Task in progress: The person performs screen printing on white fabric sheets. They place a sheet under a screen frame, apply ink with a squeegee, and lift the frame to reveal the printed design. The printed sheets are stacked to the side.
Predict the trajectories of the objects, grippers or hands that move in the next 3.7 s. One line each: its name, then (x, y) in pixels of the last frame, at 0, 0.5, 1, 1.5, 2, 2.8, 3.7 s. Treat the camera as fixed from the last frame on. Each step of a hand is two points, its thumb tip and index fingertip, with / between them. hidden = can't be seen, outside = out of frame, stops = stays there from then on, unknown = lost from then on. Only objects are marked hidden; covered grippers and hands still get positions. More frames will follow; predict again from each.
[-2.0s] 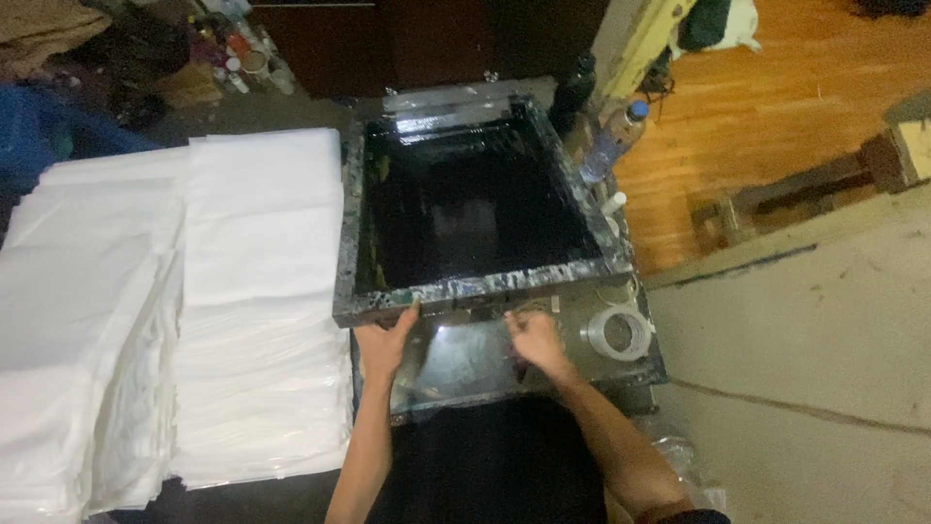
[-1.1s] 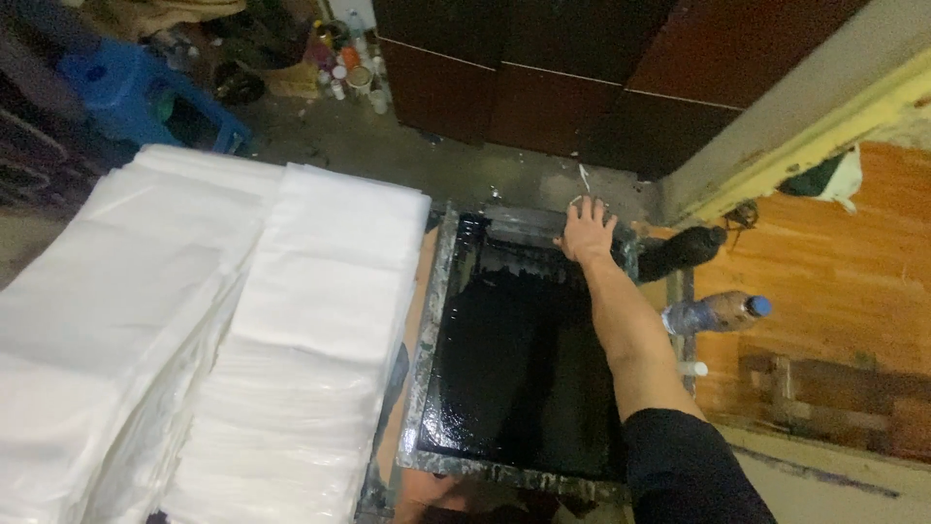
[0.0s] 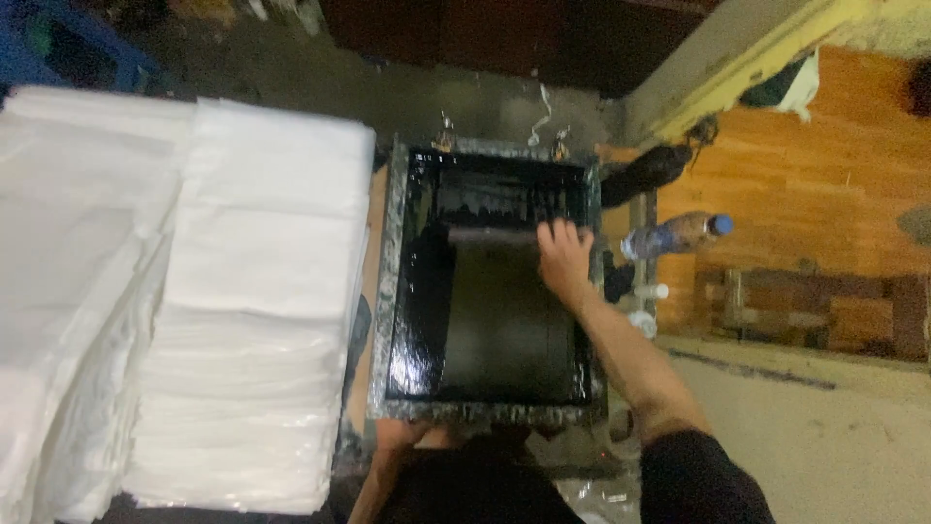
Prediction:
ink-stained screen printing frame: (492, 279) (498, 265) (500, 264) (502, 272) (491, 260) (496, 272) (530, 271)
dark wooden squeegee: (516, 237) (501, 201) (473, 359) (495, 160) (492, 351) (505, 137) (536, 175)
left hand: (431, 417)/(410, 403) (446, 385)/(412, 355) (444, 386)/(421, 406) (452, 385)/(428, 408) (444, 388)/(416, 362) (444, 383)/(427, 384) (454, 343)/(420, 369)
right hand: (551, 252)/(544, 232) (524, 228)/(536, 189) (498, 356)/(499, 342) (508, 180)/(514, 152) (522, 371)/(517, 338) (512, 151)/(526, 113) (506, 375)/(518, 369)

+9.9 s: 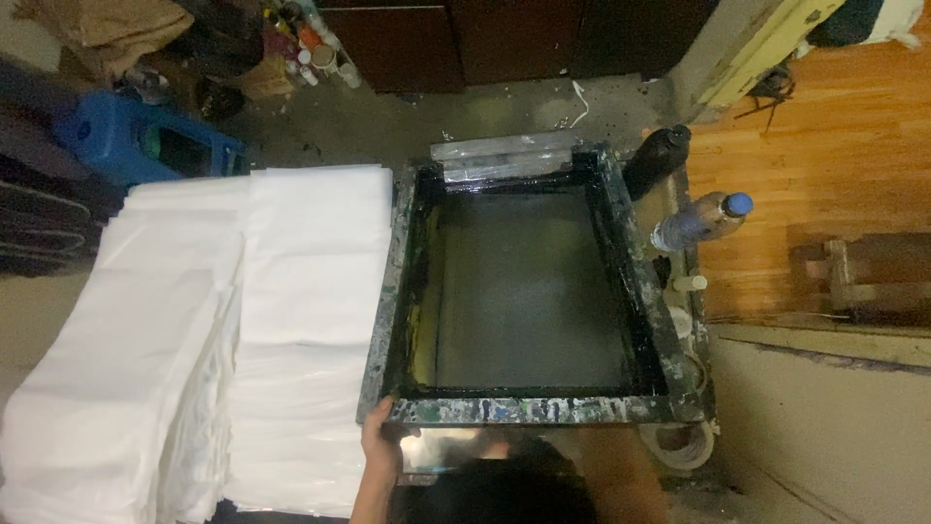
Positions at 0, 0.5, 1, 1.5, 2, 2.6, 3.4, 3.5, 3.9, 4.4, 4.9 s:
ink-stained screen printing frame: (527, 284) (512, 276) (519, 268) (508, 242) (532, 241) (518, 247) (501, 255) (478, 260) (477, 231) (478, 207) (483, 198)
purple cleaning rag: hidden hidden hidden (489, 345) (679, 399) (676, 395) (702, 405) stops
small batch of white sheets: (316, 255) (316, 255) (316, 255) (316, 255) (316, 255) (316, 255) (316, 255) (316, 255) (311, 231) (316, 211) (313, 203)
left hand: (386, 405)/(396, 404) (384, 392)/(393, 384) (383, 363)/(394, 356) (352, 312)/(382, 298) (359, 285)/(402, 275) (358, 294)/(397, 293) (359, 291)/(379, 276) (362, 283)/(394, 308) (303, 315)/(296, 287) (320, 304)/(321, 284) (299, 264)/(291, 259)

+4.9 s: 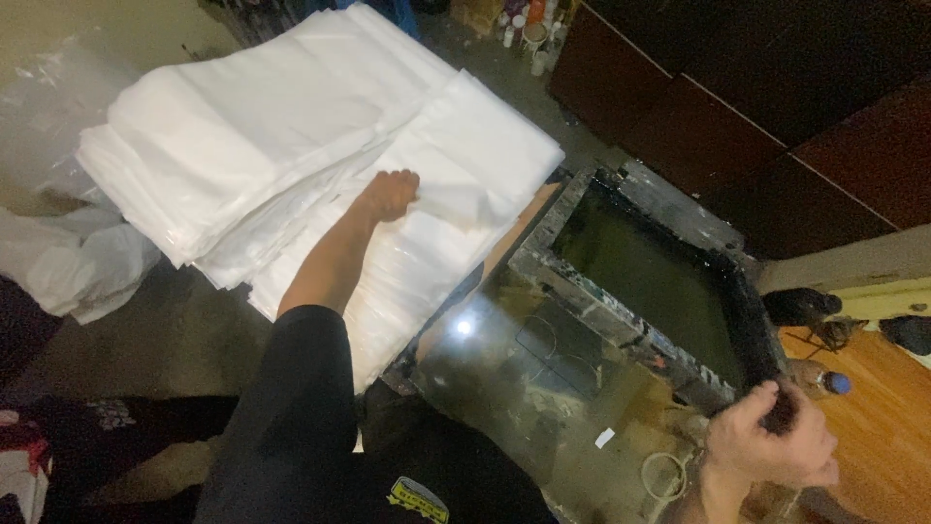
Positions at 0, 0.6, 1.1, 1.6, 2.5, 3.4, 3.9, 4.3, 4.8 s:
ink-stained screen printing frame: (647, 284) (711, 288) (720, 285) (745, 294) (788, 290) (770, 287) stops
small batch of white sheets: (465, 160) (420, 213) (496, 364) (664, 431) (599, 360) (599, 375) (589, 366) (600, 374) (617, 376)
left hand: (417, 197)/(413, 187) (392, 200)/(393, 183) (433, 305)/(456, 299) (576, 345)/(590, 348) (529, 426)/(545, 425) (583, 299)/(550, 280) (568, 285)/(546, 278) (567, 294)/(541, 271) (518, 384)/(497, 327)
right hand: (768, 386)/(782, 385) (831, 346)/(840, 352) (873, 317)/(873, 317) (902, 338)/(887, 335) outside (919, 338)/(912, 357) stops

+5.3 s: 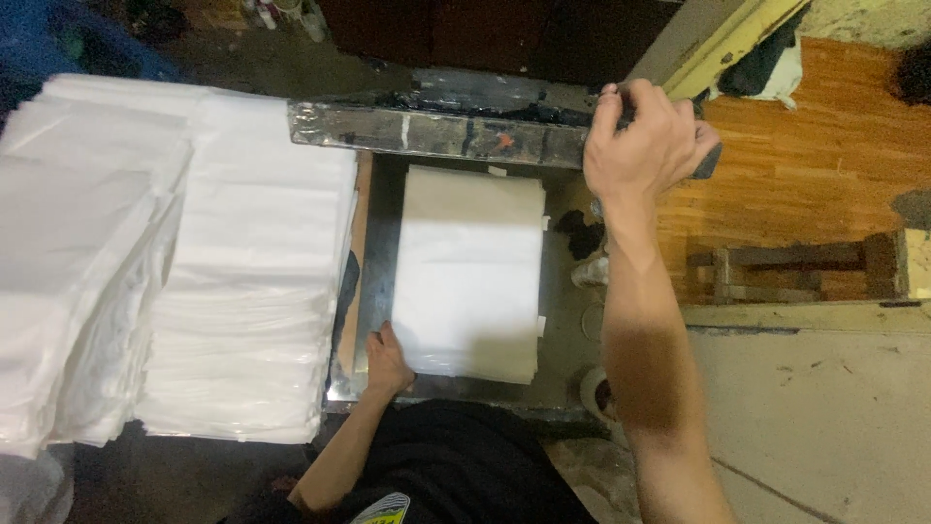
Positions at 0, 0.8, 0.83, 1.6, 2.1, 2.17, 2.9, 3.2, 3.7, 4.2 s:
ink-stained screen printing frame: (495, 131) (505, 134) (508, 137) (507, 222) (485, 294) (490, 303) (474, 297) stops
dark wooden squeegee: (477, 90) (477, 90) (477, 90) (477, 90) (470, 162) (477, 168) (464, 171) (466, 166) (469, 164) (484, 159)
small batch of white sheets: (470, 274) (474, 280) (475, 280) (449, 394) stops
left hand: (412, 387)/(385, 322) (464, 382)/(474, 330) (477, 375)/(480, 326) (443, 326)/(412, 301) (423, 411)/(407, 381) (418, 419)/(405, 392) (381, 398)/(389, 393) (380, 393)/(392, 391) (375, 404)/(381, 398) (375, 399)/(375, 395)
right hand: (612, 90)/(616, 115) (618, 99)/(623, 111) (617, 102)/(623, 112) (583, 295)/(590, 288) (498, 197)/(511, 153) (497, 191)/(510, 148) (489, 198)/(488, 176) (491, 204)/(494, 166) (486, 185)/(478, 171) (509, 192)/(506, 167)

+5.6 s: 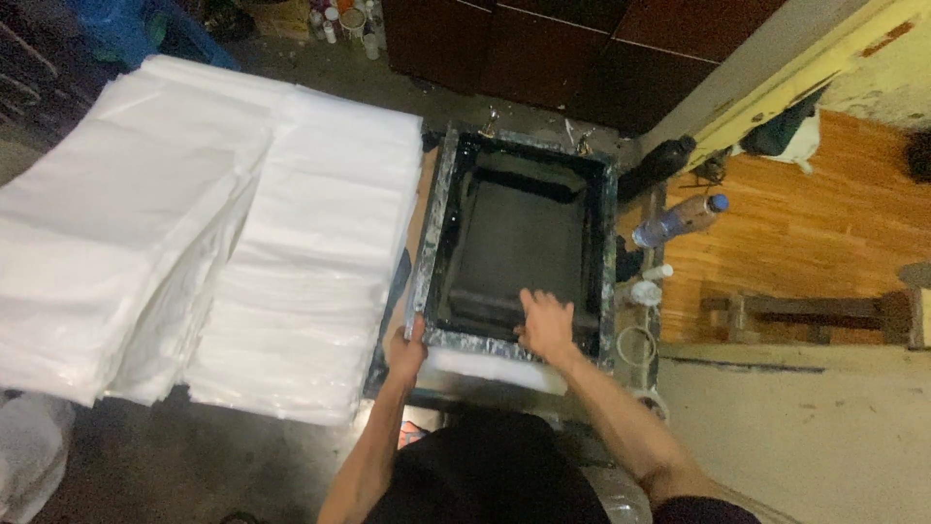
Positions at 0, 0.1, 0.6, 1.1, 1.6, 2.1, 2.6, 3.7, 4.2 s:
ink-stained screen printing frame: (518, 245) (523, 242) (522, 245) (515, 264) (573, 183) (596, 193) (555, 231) (515, 271) (525, 231)
dark wooden squeegee: (512, 310) (524, 298) (520, 314) (515, 276) (636, 156) (657, 138) (589, 263) (520, 219) (540, 281)
single white sheet: hidden hidden hidden hidden (512, 291) (482, 307) (332, 292) hidden hidden
left hand: (422, 316)/(410, 328) (425, 310)/(410, 323) (426, 324)/(421, 331) (413, 342)/(404, 356) (457, 323)/(450, 301) (388, 323)/(386, 314) (379, 324)/(376, 291) (409, 352)/(407, 367) (417, 306)/(420, 324)
right hand: (521, 327)/(526, 291) (527, 314)/(533, 279) (525, 331)/(527, 297) (523, 292)/(527, 262) (627, 183)/(653, 149) (639, 161)/(674, 125) (590, 266)/(608, 245) (523, 246)/(528, 219) (551, 300)/(564, 274)

